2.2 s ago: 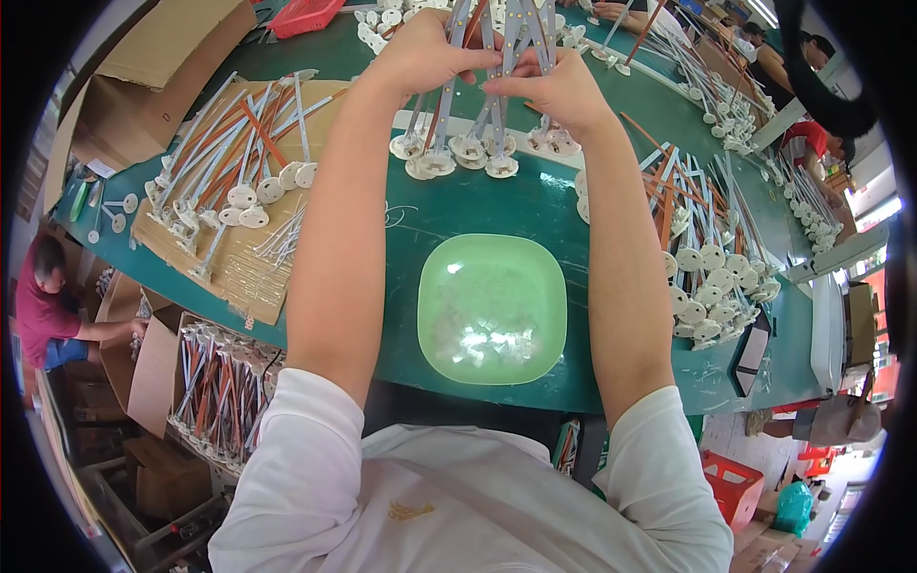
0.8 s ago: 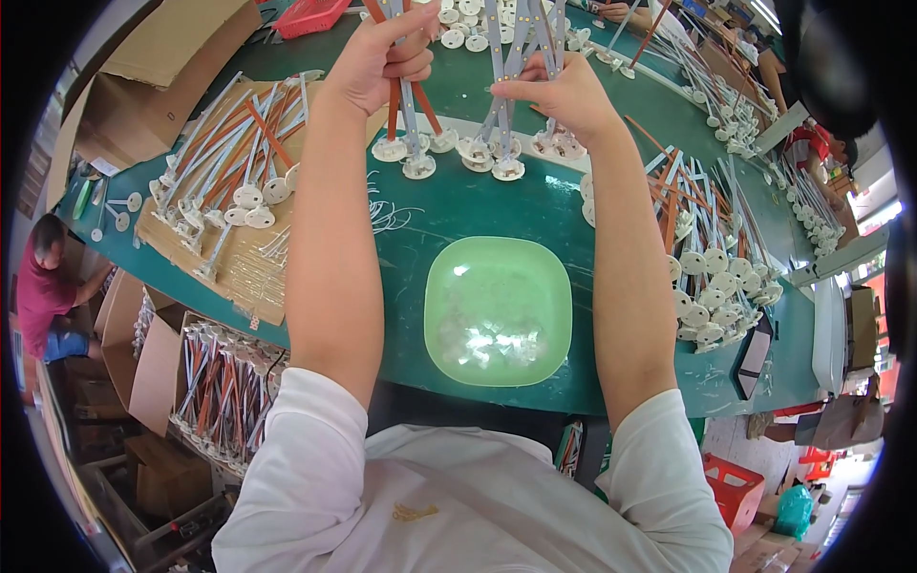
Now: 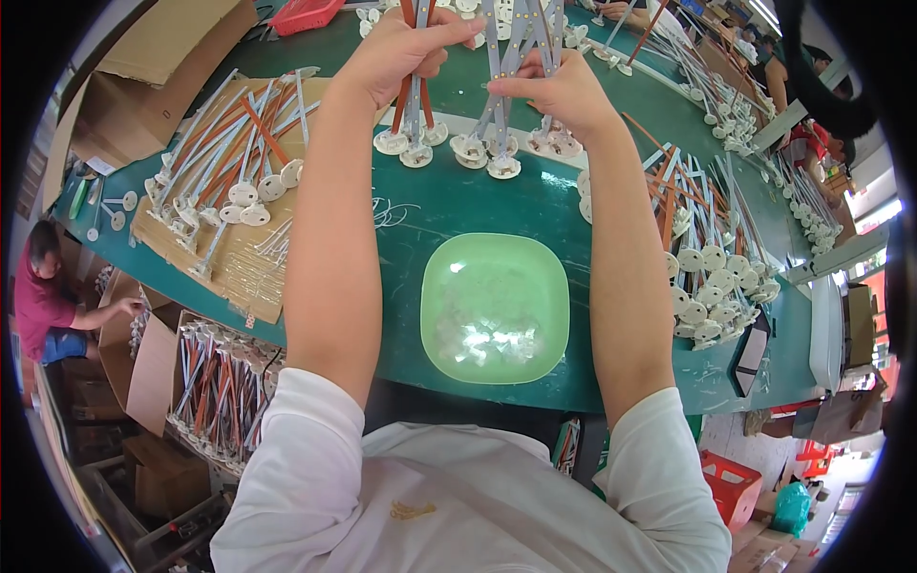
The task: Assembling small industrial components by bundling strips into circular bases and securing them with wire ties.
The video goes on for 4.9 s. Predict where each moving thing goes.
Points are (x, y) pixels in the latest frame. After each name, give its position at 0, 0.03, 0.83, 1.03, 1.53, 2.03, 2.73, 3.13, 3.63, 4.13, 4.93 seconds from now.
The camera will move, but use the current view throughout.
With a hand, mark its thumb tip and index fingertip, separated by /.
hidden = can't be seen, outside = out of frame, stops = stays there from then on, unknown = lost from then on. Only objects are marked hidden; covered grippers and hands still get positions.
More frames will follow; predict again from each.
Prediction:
bundle of orange and silver strips with white round bases: (524, 69) (524, 68) (518, 66) (530, 66) (530, 73) (526, 74) (526, 77) (525, 75) (532, 78) (545, 69) (546, 78)
small bunch of orange and silver strips with white bases: (415, 50) (416, 50) (445, 53) (447, 52) (445, 52) (440, 51) (440, 50) (443, 49) (441, 58) (437, 52) (443, 58)
left hand: (474, 26)/(462, 45) (476, 29)/(465, 45) (519, 55)/(498, 44) (519, 55)/(496, 46) (517, 57)/(490, 45) (514, 58)/(490, 46) (518, 60)/(499, 46) (510, 62)/(488, 45) (485, 82)/(481, 63) (482, 76)/(457, 51) (505, 70)/(491, 61)
right hand: (494, 88)/(509, 84) (494, 87)/(509, 84) (495, 84)/(504, 72) (511, 60)/(517, 57) (495, 95)/(501, 80) (500, 100)/(506, 88) (500, 99)/(498, 91) (488, 99)/(499, 97) (499, 89)/(503, 89) (500, 68)/(502, 68) (493, 81)/(501, 79)

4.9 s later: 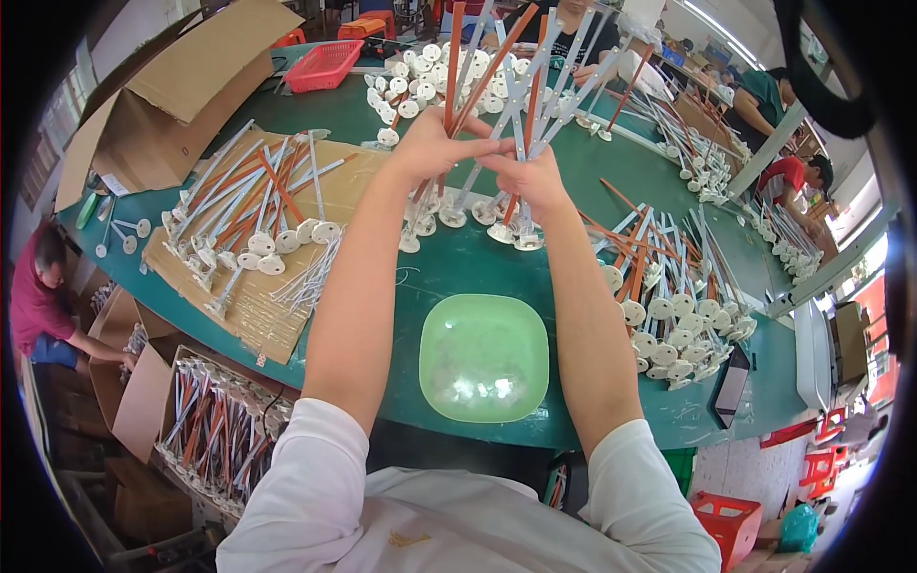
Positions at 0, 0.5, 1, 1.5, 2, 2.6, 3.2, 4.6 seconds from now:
bundle of orange and silver strips with white round bases: (529, 155) (534, 158) (554, 104) (470, 105) (502, 133) (526, 146) (579, 139) (594, 129)
small bunch of orange and silver strips with white bases: (444, 143) (315, 56) (220, 189) (220, 189) hidden hidden hidden hidden
left hand: (494, 149)/(482, 139) (351, 52)/(339, 49) (311, 63)/(293, 69) (520, 92)/(494, 95) (538, 113)/(529, 92) (562, 127)/(554, 119) (616, 162)/(603, 152) (575, 215)/(587, 76)
right hand: (484, 159)/(491, 155) (502, 146)/(487, 144) (511, 75)/(508, 87) (463, 131)/(466, 114) (474, 81)/(532, 39) (525, 52)/(571, 5) (613, 48)/(630, 1) (628, 43)/(605, 80)

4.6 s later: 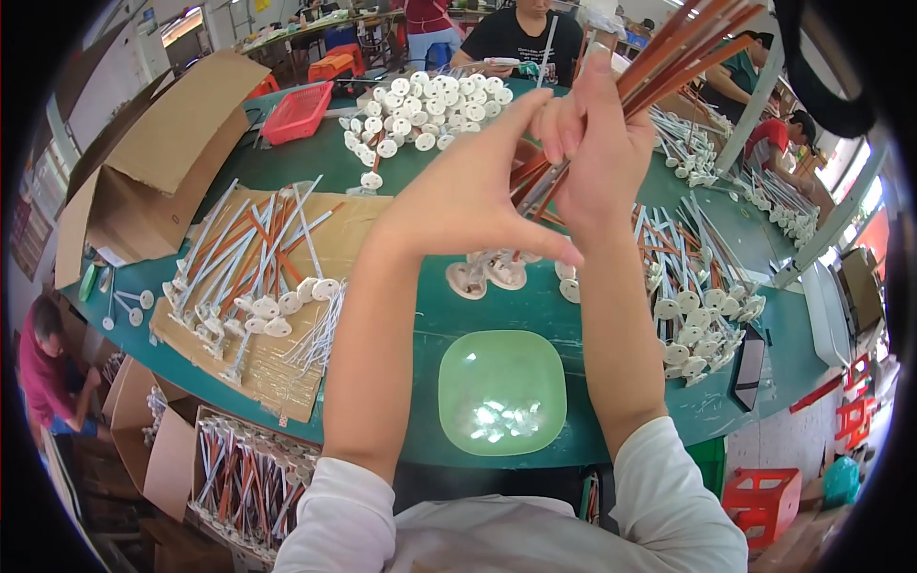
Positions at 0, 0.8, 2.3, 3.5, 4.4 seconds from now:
bundle of orange and silver strips with white round bases: (573, 155) (563, 168) (638, 168) (519, 199) (573, 92)
white wire tie: hidden hidden hidden (406, 186) (623, 97)
left hand: (567, 246)/(558, 96) (565, 204)/(561, 156) (673, 216)/(666, 213) (644, 227)/(628, 155) (577, 116)/(597, 83)
right hand: (595, 57)/(578, 101) (622, 52)/(608, 103) (617, 77)/(605, 75) (439, 176)/(434, 177) (638, 109)/(627, 94)

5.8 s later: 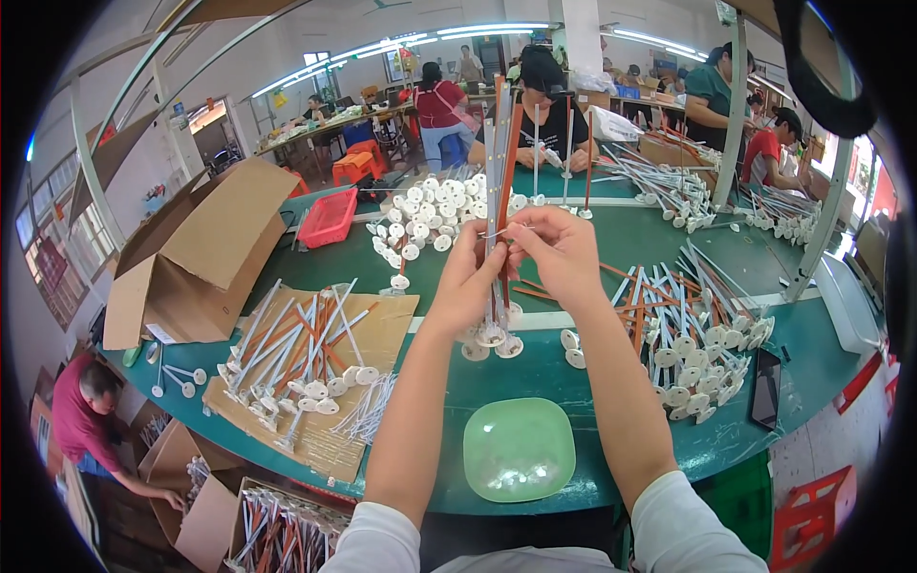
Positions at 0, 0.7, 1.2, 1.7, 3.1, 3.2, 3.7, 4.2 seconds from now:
bundle of orange and silver strips with white round bases: (497, 229) (475, 222) (485, 222) (486, 223) (473, 253) (479, 239) (463, 234) (478, 248)
white wire tie: (507, 233) (496, 232) (510, 233) (508, 242) (502, 237) (508, 234) (499, 251) (507, 239)
left hand: (503, 244)/(504, 232) (478, 225)/(497, 235) (480, 219)/(503, 243) (471, 219)/(515, 239) (475, 218)/(503, 254) (481, 217)/(502, 248) (461, 222)/(477, 236) (471, 215)/(498, 242)
right hand: (514, 229)/(511, 219) (509, 230)/(519, 207) (528, 226)/(535, 209) (534, 243)/(532, 220) (492, 245)/(496, 237) (493, 241)/(498, 234) (508, 221)/(486, 252) (499, 250)/(504, 241)

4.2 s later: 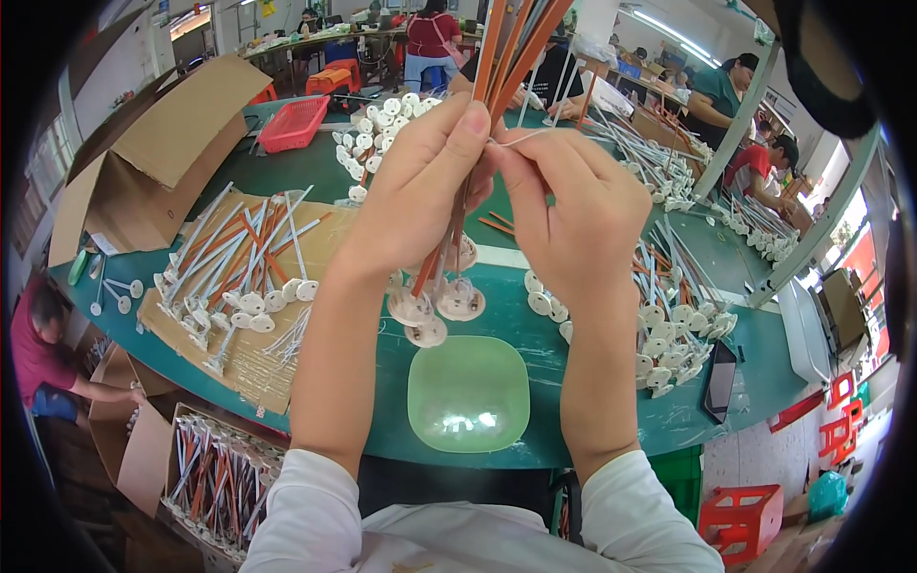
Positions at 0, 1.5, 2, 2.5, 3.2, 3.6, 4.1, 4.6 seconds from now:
bundle of orange and silver strips with white round bases: (476, 143) (470, 138) (338, 169) (111, 469) (239, 474) (246, 478) (239, 470) (239, 470)
left hand: (479, 102)/(499, 144) (471, 102)/(500, 116) (219, 43)/(277, 26) (87, 464)/(91, 461) (220, 484)/(226, 478) (224, 479)/(231, 474) (209, 484)/(216, 483) (145, 360)/(141, 360)
right hand: (500, 152)/(509, 142) (503, 149)/(501, 149) (612, 132)/(586, 117) (630, 215)/(597, 209) (581, 306)/(586, 326) (569, 289)/(570, 308) outside outside

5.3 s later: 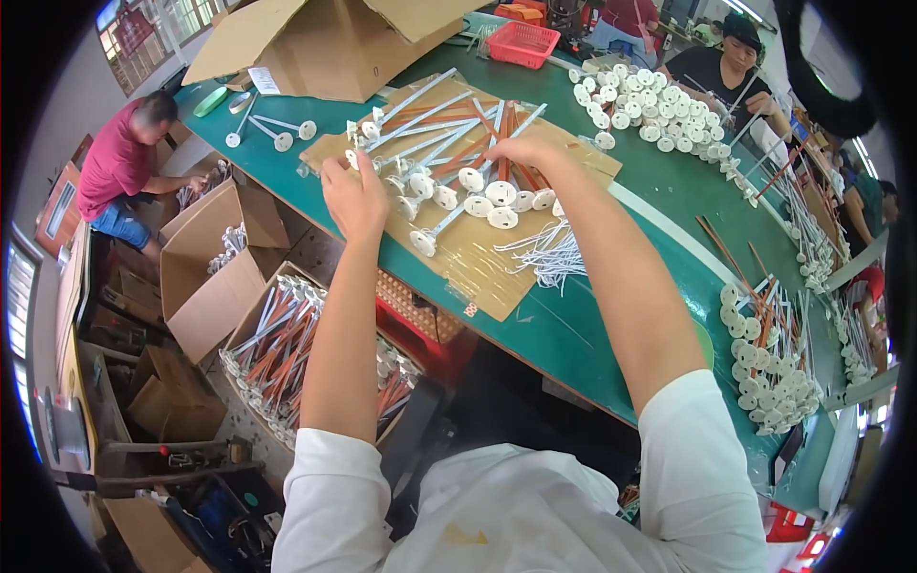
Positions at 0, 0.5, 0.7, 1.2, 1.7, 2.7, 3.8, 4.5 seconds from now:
handful of orange and silver strips with white bases: (516, 158) (539, 150) (550, 146) (569, 128) (538, 127) (632, 114) (722, 219) (721, 221)
several silver and orange strips with white bases: (423, 136) (423, 136) (423, 136) (423, 136) (423, 136) (423, 136) (423, 136) (441, 130)
left hand: (363, 155)/(346, 164) (368, 153)/(353, 163) (372, 155)/(357, 165) (381, 160)/(361, 167) (382, 160)/(363, 168) (380, 158)/(363, 167) (469, 129)/(444, 122) (465, 146)/(457, 142)
right hand: (490, 155)/(509, 159) (524, 146)/(530, 148) (535, 142)/(543, 140) (547, 119)/(553, 130) (508, 113)/(519, 123) (611, 93)/(610, 98) (699, 182)/(701, 210) (696, 182)/(703, 211)

